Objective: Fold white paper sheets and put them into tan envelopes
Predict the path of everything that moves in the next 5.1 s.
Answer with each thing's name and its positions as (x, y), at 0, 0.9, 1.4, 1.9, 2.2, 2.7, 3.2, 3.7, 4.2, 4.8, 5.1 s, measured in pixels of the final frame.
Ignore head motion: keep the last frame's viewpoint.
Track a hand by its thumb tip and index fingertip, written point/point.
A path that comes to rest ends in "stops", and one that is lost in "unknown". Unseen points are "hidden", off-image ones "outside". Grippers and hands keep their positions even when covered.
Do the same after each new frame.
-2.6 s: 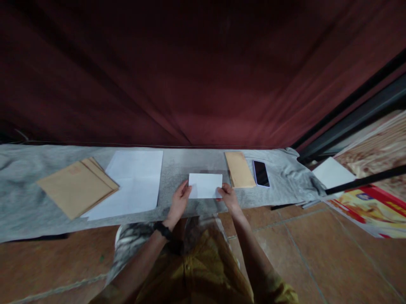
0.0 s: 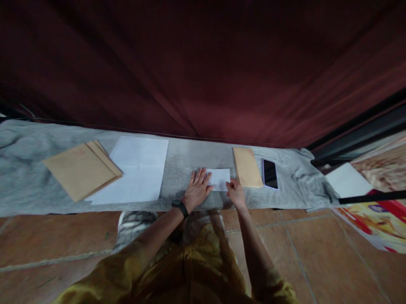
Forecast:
folded white paper: (215, 180) (213, 182) (211, 180) (208, 182) (208, 183) (207, 183) (210, 182) (211, 181) (217, 177) (209, 185) (209, 183)
left hand: (212, 187)/(210, 175) (213, 190)/(211, 177) (210, 189)/(211, 177) (208, 192)/(205, 177) (208, 192)/(205, 178) (205, 195)/(204, 182) (201, 187)/(200, 176) (203, 183)/(200, 174) (205, 181)/(204, 177) (196, 185)/(198, 182) (197, 184)/(197, 183)
right hand: (227, 183)/(226, 185) (226, 186)/(227, 184) (212, 182)/(213, 173) (214, 183)/(218, 173) (214, 184)/(218, 173) (214, 183)/(218, 173) (215, 183)/(219, 173) (212, 191)/(212, 178) (223, 179)/(219, 176) (224, 182)/(226, 184) unknown

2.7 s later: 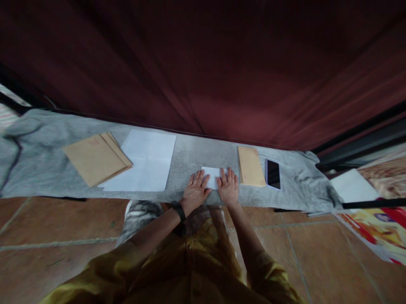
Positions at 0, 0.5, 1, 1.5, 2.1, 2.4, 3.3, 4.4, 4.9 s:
folded white paper: (211, 178) (214, 178) (216, 176) (223, 172) (214, 180) (214, 178) (211, 180) (205, 181) (205, 181)
tan envelope: (93, 160) (93, 160) (93, 160) (93, 160) (93, 160) (93, 160) (93, 160) (92, 160) (113, 164)
left hand: (209, 190)/(208, 177) (205, 182)/(205, 172) (207, 177)/(205, 169) (210, 175)/(209, 171) (201, 179)/(203, 177) (202, 178)/(202, 178) (198, 176)/(201, 174) (97, 174)/(88, 172) unknown
right hand: (218, 179)/(222, 170) (218, 179)/(222, 170) (216, 186)/(216, 174) (227, 175)/(223, 172) (228, 179)/(230, 180) unknown

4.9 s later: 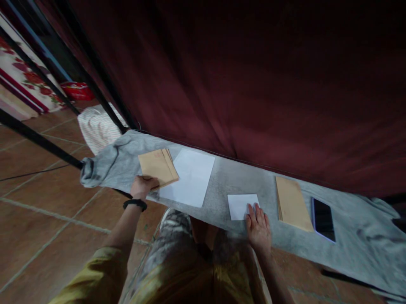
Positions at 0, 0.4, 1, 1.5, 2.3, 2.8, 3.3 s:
tan envelope: (170, 174) (182, 180) (199, 189) (201, 192) stops
right hand: (248, 219)/(250, 206) (249, 218)/(250, 206) (249, 217)/(250, 205) (249, 217)/(250, 205) (249, 217)/(250, 205) (222, 202)/(220, 193) (221, 195)/(219, 196)

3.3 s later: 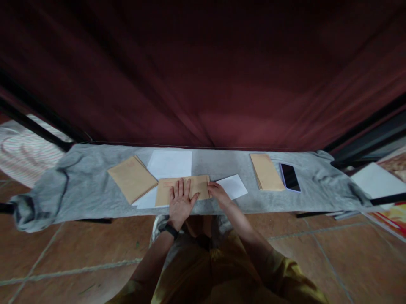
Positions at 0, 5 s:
left hand: (197, 194)/(189, 180) (192, 201)/(193, 177)

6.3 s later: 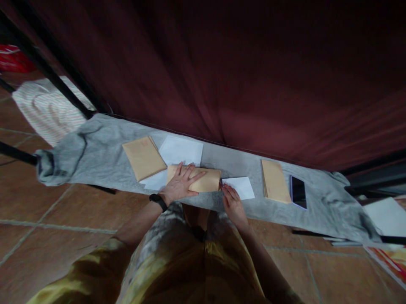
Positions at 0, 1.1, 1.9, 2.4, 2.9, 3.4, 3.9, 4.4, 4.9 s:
folded white paper: (239, 188) (236, 188) (238, 187) (241, 179) (234, 182) (232, 182) (228, 179) (224, 177) (221, 178)
right hand: (225, 198)/(221, 187) (247, 190)/(253, 182) (248, 190)/(248, 190) (248, 184)/(246, 184) (242, 187)/(238, 186) (242, 186)/(238, 185) (235, 185)/(231, 182) (225, 181)/(223, 180) (222, 181)/(218, 180)

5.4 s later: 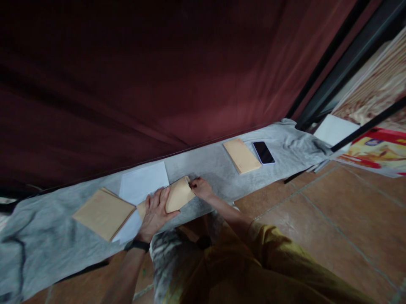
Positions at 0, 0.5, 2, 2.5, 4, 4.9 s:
tan envelope: (167, 198) (168, 198) (190, 172) (198, 171) (200, 172) (202, 170)
left hand: (178, 210)/(168, 189) (179, 210)/(168, 189) (200, 196)/(193, 190) (203, 196)/(199, 188) (205, 200)/(213, 190) (207, 196)/(210, 189)
right hand: (193, 188)/(190, 190) (193, 189)/(189, 189) (206, 188)/(210, 188) (212, 190)/(215, 186) (216, 184)/(216, 180) (218, 184)/(217, 181)

